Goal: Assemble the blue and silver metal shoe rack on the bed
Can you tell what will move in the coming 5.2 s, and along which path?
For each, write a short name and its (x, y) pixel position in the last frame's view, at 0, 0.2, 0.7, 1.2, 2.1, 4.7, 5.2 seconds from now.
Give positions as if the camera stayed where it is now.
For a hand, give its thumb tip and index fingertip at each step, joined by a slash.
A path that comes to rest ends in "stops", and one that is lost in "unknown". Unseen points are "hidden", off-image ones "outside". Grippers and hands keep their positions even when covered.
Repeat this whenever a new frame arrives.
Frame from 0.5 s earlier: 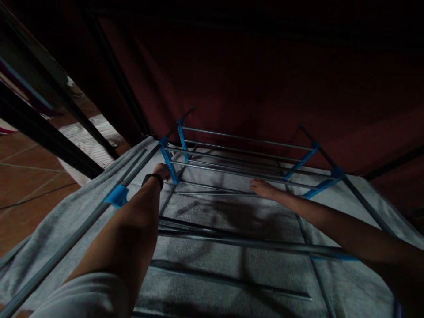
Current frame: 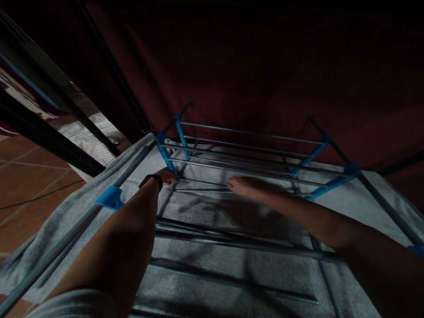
blue and silver shoe rack frame: (245, 201) (243, 201) (232, 193) (245, 199) (247, 199) (235, 192) (235, 192)
left hand: (178, 184)/(178, 178) (179, 183)/(179, 178) (180, 182)/(178, 175) (177, 185)/(179, 179) (177, 185)/(180, 178) (196, 185)/(189, 186) (282, 221)/(290, 214)
right hand: (229, 186)/(227, 189) (217, 187)/(215, 187) (214, 183)/(208, 182) (211, 187)/(207, 187) (207, 188)/(208, 189) (349, 212)/(331, 211) (337, 209)/(334, 202)

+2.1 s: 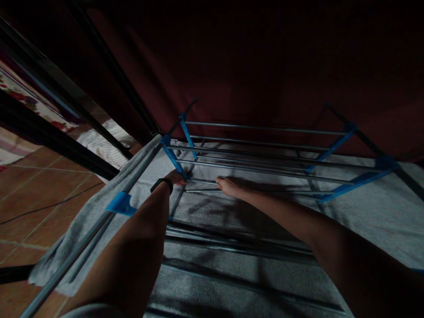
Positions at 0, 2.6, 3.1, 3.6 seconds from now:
blue and silver shoe rack frame: (258, 199) (246, 192) (246, 192) (248, 181)
left hand: (186, 185)/(189, 178) (204, 185)/(197, 187) (299, 222)/(307, 214) unknown
right hand: (216, 188)/(217, 188) (393, 221)/(365, 217) (365, 208)/(360, 200) (324, 203)/(318, 199)

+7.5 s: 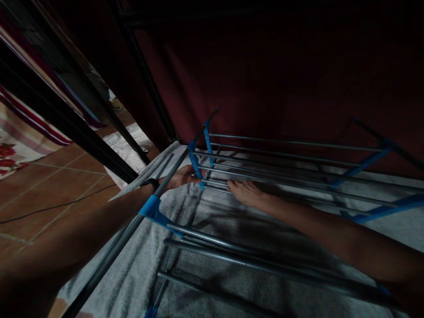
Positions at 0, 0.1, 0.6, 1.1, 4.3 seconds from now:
blue and silver shoe rack frame: (272, 208) (272, 208) (269, 210) (267, 212) (250, 199)
right hand: (231, 190)/(230, 188) (231, 190)/(229, 189) (205, 185)/(202, 179) (203, 185)/(202, 184) (352, 222)/(354, 223)

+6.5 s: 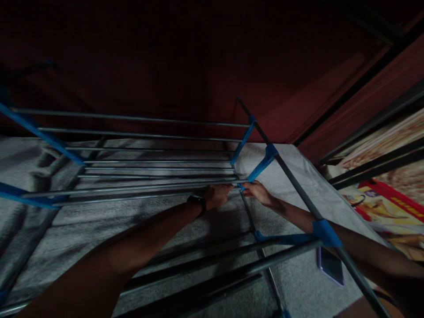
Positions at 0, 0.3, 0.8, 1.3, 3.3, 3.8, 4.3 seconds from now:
blue and silver shoe rack frame: (152, 203) (152, 205) (166, 207) hidden (187, 205) stops
silver metal rod: (151, 195) (151, 196) (162, 195) (172, 195) (168, 197) stops
silver metal rod: hidden hidden (163, 172) (163, 172) hidden (158, 175) (146, 152)

